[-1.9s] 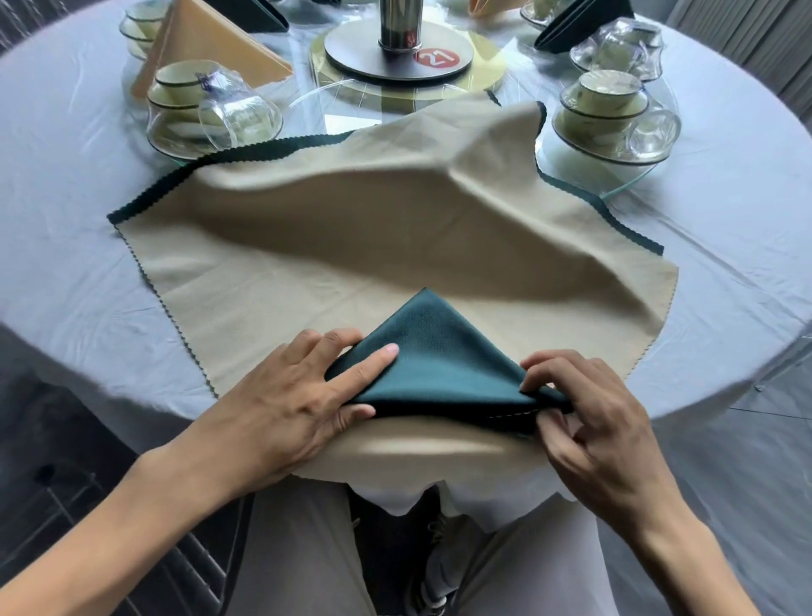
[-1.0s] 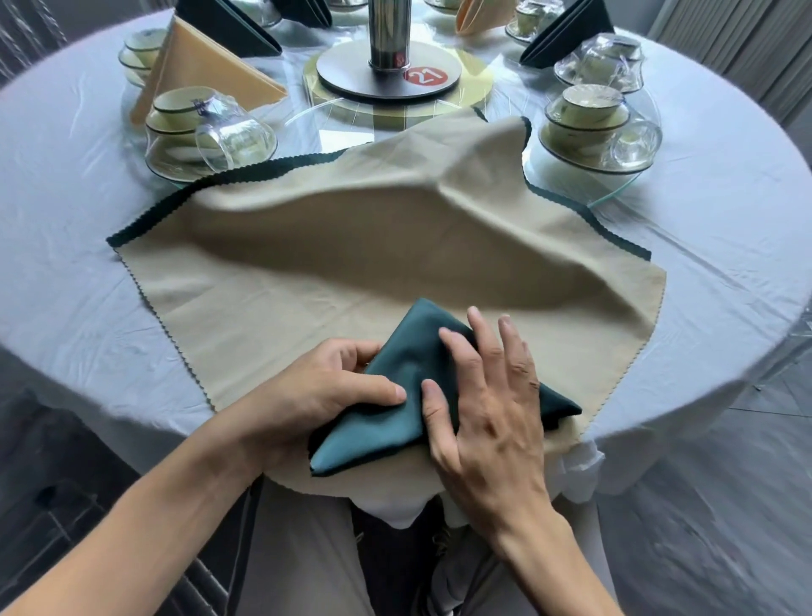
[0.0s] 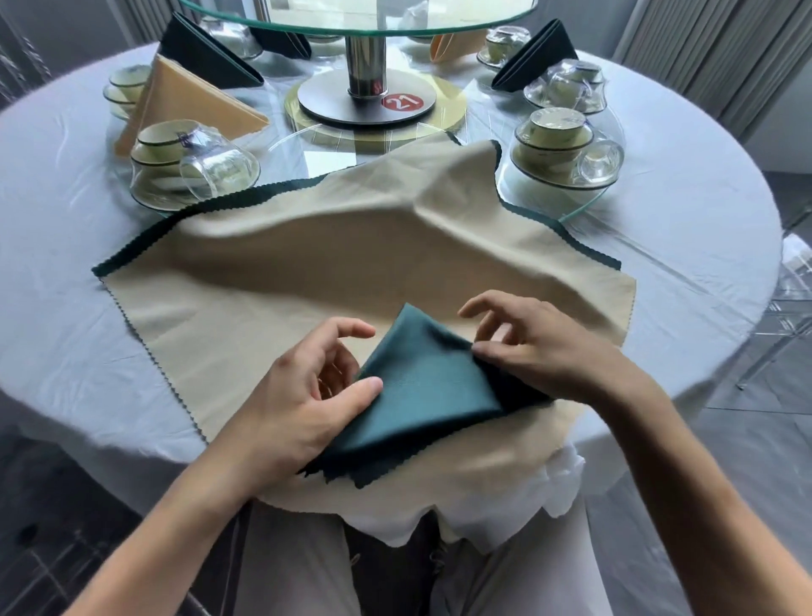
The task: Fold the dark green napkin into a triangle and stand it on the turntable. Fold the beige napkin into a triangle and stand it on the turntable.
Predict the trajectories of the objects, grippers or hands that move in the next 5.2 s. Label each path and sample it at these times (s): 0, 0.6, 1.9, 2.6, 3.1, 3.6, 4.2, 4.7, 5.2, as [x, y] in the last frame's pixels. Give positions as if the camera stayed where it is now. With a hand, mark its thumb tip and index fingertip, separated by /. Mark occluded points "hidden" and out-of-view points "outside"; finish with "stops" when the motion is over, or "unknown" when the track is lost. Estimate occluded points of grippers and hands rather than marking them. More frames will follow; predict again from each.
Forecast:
dark green napkin: [425, 391] [418, 381] [395, 399] [517, 299] [527, 169] [321, 145] [322, 170] [315, 168] [156, 112]
beige napkin: [370, 286] [370, 286] [370, 286] [387, 312] [387, 369] [357, 372] stops
dark green napkin: [228, 201] [228, 201] [228, 201] [232, 195] [249, 247] [138, 270] stops
left hand: [383, 384]/[377, 336] [384, 459]/[386, 417] [380, 400]/[394, 378] [342, 233]/[362, 206] [323, 399]/[343, 386] [349, 247]/[342, 212] [302, 228]/[308, 213] [273, 231]/[273, 219] [338, 279]/[348, 265]
right hand: [470, 346]/[462, 329] [511, 402]/[491, 371] [443, 385]/[451, 323] [525, 327]/[549, 354] [517, 184]/[515, 212] [323, 153]/[339, 170] [336, 214]/[346, 223] [331, 227]/[335, 242] [522, 230]/[532, 224]

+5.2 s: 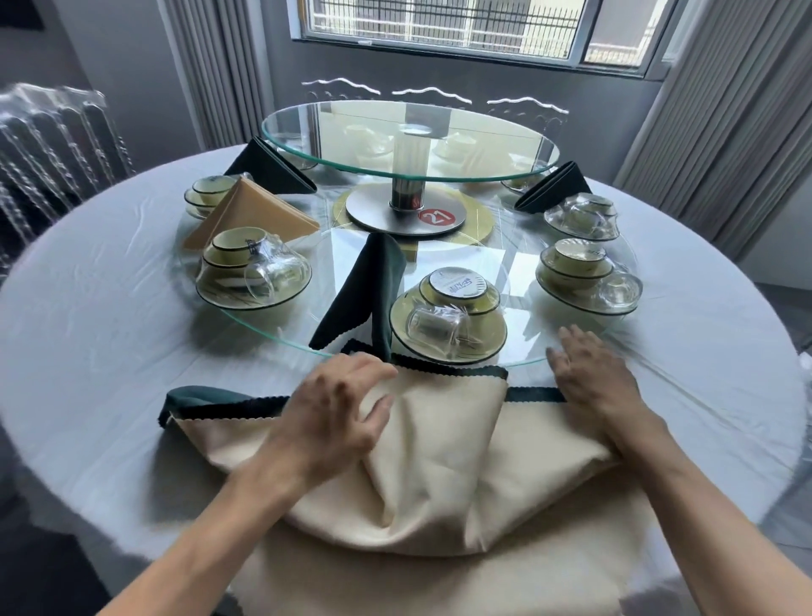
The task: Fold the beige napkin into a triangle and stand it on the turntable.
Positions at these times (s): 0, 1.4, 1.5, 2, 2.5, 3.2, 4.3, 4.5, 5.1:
beige napkin: [412, 502] [423, 495] [418, 498] [439, 500] [462, 431] [407, 413] [411, 457] [411, 462] [422, 412]
dark green napkin: [222, 404] [403, 362] [397, 357] [445, 340] [488, 216] [246, 307] stops
left hand: [386, 398]/[392, 380] [368, 366]/[358, 354] [363, 366]/[352, 355] [349, 429]/[321, 381] [305, 331]/[313, 325] [318, 474]/[326, 467] outside [298, 576]/[305, 568] [315, 514]/[353, 512]
right hand: [552, 351]/[559, 343] [465, 414]/[451, 381] [444, 409]/[438, 373] [532, 401]/[545, 412] [623, 321]/[641, 346] [468, 439]/[459, 414] [498, 538]/[478, 473] [500, 537]/[480, 475] [566, 506]/[546, 497]

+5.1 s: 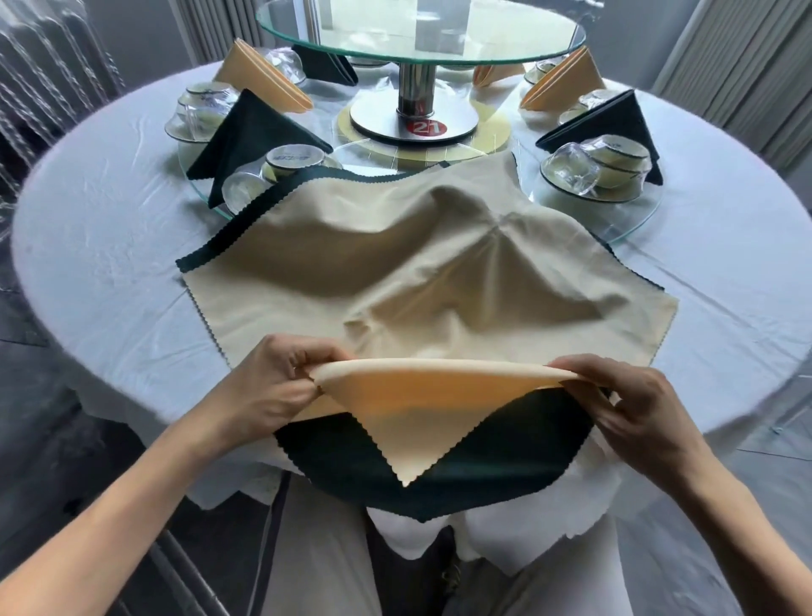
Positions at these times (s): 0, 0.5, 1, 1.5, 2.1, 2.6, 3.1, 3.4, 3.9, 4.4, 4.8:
beige napkin: [431, 305] [451, 338] [447, 343] [446, 335] [450, 327] [434, 354] [443, 339] [436, 323] stops
dark green napkin: [476, 464] [476, 464] [476, 464] [292, 247] [294, 244] [286, 255] stops
left hand: [332, 387]/[366, 381] [365, 318]/[363, 339] [382, 476]/[403, 413] [418, 437]/[407, 387] [374, 431]/[406, 377] [405, 468]/[382, 411] [419, 404]/[413, 329] [416, 368]/[410, 304] [431, 379]/[423, 314] [427, 420]/[437, 393] [435, 435]/[425, 369]
right hand: [569, 381]/[549, 373] [604, 333]/[625, 362] [560, 426]/[540, 381] [637, 308]/[649, 287] [672, 305]/[686, 286] [517, 421]/[502, 374] [506, 378]/[524, 323] [478, 310]/[486, 277] [501, 221]/[504, 202] [501, 199]/[502, 180] [501, 200]/[500, 188]

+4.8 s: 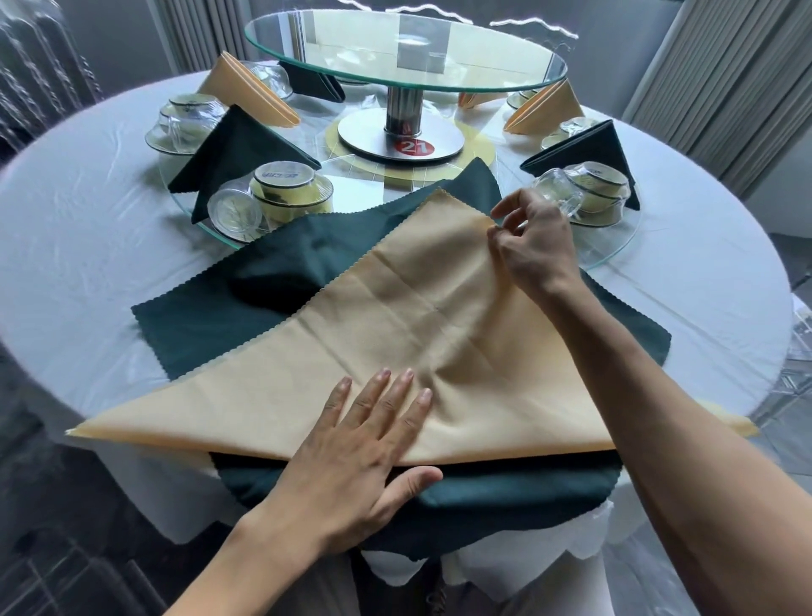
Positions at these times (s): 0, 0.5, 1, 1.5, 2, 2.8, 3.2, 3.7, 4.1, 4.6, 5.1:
beige napkin: [425, 345] [425, 345] [424, 343] [426, 340] [420, 341] [432, 343] [432, 347] [423, 344] [434, 342] [449, 369] [459, 364]
left hand: [429, 465]/[418, 394] [418, 436]/[416, 388] [449, 444]/[450, 401] [443, 433]/[451, 372] [441, 450]/[451, 391] [452, 442]/[467, 378] [200, 440]/[225, 378] [125, 420]/[140, 398] [160, 277]/[173, 277] [359, 233]/[355, 244] [385, 239]/[372, 253]
right hand: [493, 226]/[492, 214] [487, 226]/[510, 221] [505, 249]/[509, 224] [501, 253]/[506, 229] [457, 416]/[461, 366] [462, 435]/[476, 370] [455, 440]/[466, 370] [449, 424]/[458, 366] [342, 454]/[361, 436] [391, 439]/[405, 408] [411, 444]/[402, 427]

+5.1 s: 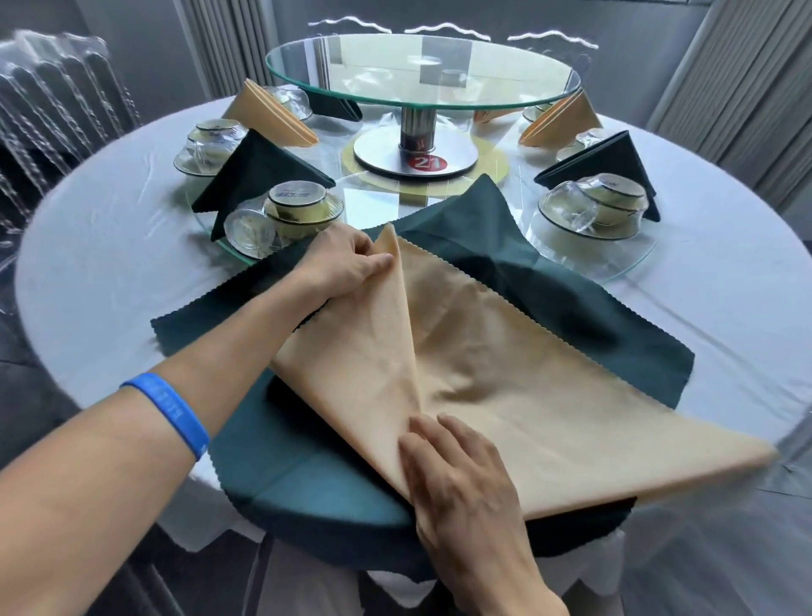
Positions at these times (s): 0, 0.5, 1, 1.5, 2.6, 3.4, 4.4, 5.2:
beige napkin: [463, 381] [458, 380] [451, 382] [453, 381] [457, 376] [451, 385] [415, 359] [402, 380]
left hand: [392, 255]/[379, 269] [352, 265]/[340, 254] [299, 363]/[294, 333] [303, 356]/[298, 352] [319, 393]/[296, 344] [463, 502]/[411, 406] [482, 531]/[407, 391] [372, 539]/[425, 452]
right hand: [412, 462]/[404, 444] [409, 460]/[417, 421] [405, 461]/[415, 422] [399, 465]/[416, 423] [390, 491]/[410, 423] [717, 497]/[661, 434] [439, 228]/[438, 233] [429, 267]/[421, 272]

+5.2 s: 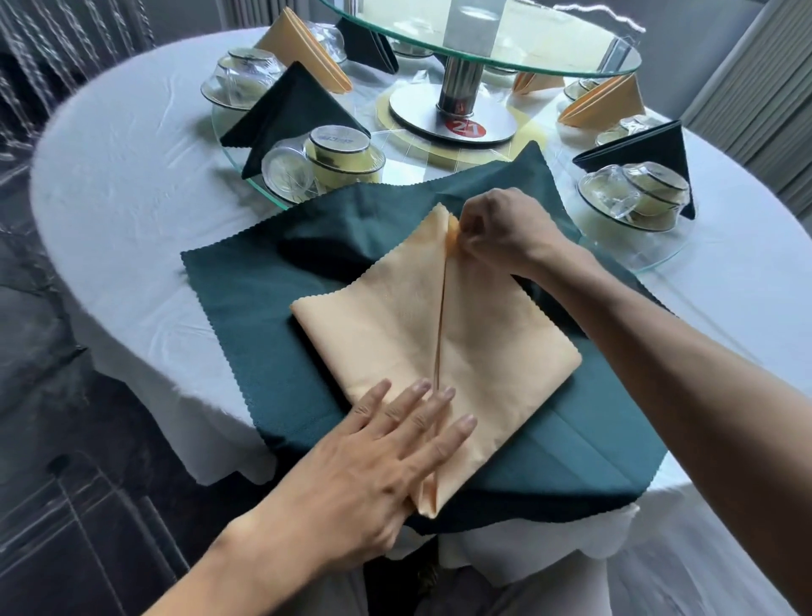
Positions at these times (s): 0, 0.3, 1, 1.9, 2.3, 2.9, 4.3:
beige napkin: [438, 343] [436, 345] [441, 335] [432, 335] [495, 403] [454, 434] [471, 436]
left hand: [401, 490]/[459, 415] [439, 489]/[463, 417] [434, 480]/[455, 431] [395, 428]/[450, 400] [558, 338]/[566, 348] [442, 350]/[454, 348] [392, 371]/[402, 366]
right hand: [473, 234]/[464, 238] [477, 220]/[467, 227] [452, 449]/[445, 397] [523, 404]/[482, 358] [625, 416]/[581, 426] [541, 385]/[510, 370] [571, 418]/[554, 400]

